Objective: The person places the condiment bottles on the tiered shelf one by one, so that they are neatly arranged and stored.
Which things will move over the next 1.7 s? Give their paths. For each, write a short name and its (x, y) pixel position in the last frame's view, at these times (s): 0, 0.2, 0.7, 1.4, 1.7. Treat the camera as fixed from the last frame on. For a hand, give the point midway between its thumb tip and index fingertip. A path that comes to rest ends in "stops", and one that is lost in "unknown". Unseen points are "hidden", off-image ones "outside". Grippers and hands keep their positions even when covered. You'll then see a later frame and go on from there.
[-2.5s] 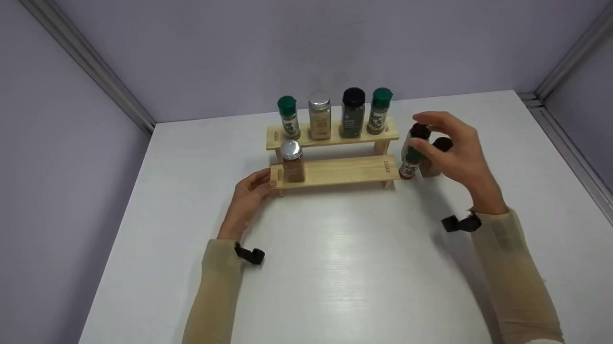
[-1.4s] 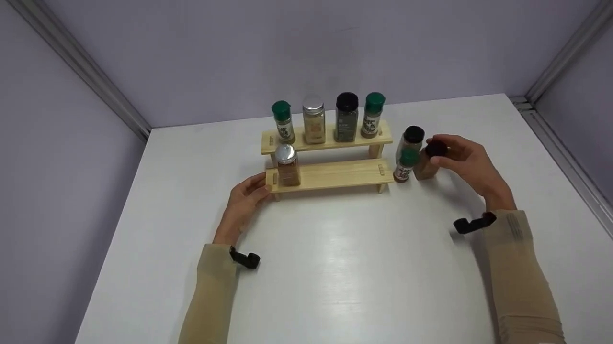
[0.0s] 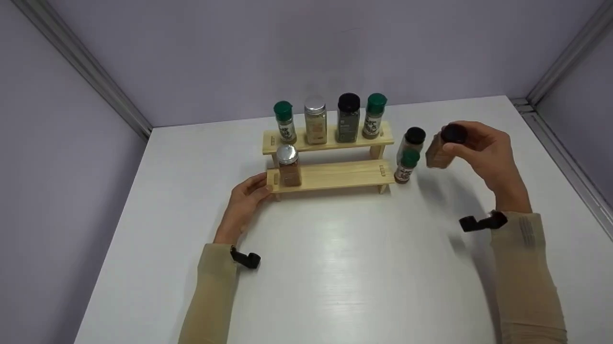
black-capped jar of brown spice: (445, 146) (447, 144) (427, 146) (376, 146) (356, 147)
right hand: (447, 137) (448, 135) (428, 134) (375, 133) (357, 135)

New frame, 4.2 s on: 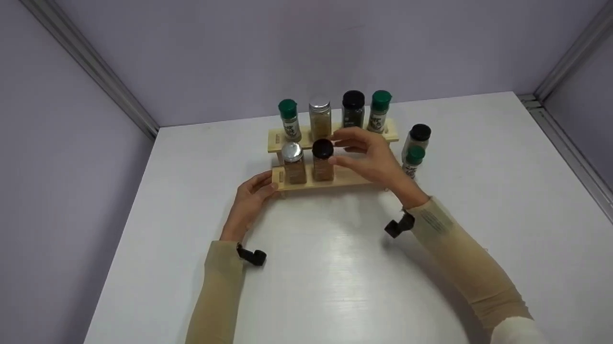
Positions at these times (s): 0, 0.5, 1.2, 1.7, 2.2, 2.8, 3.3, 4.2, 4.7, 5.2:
green-capped bottle of red spice: (412, 162) (412, 162) (412, 162) (412, 163) (412, 162) (419, 153) (409, 148) (371, 150) (359, 154) (356, 157)
right hand: (332, 147) (378, 139) (413, 147) (412, 151) (411, 151) (420, 141) (410, 136) (372, 140) (359, 143) (355, 148)

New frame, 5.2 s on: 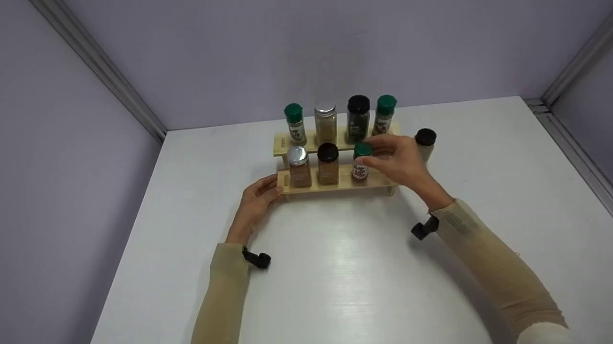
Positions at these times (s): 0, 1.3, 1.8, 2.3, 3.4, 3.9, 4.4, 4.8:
black-capped jar of pale spice: (421, 147) (421, 147) (421, 147) (421, 149) (428, 139) (426, 135) (410, 141) (395, 150)
right hand: (360, 153) (410, 121) (421, 124) (421, 134) (428, 127) (426, 122) (410, 128) (394, 137)

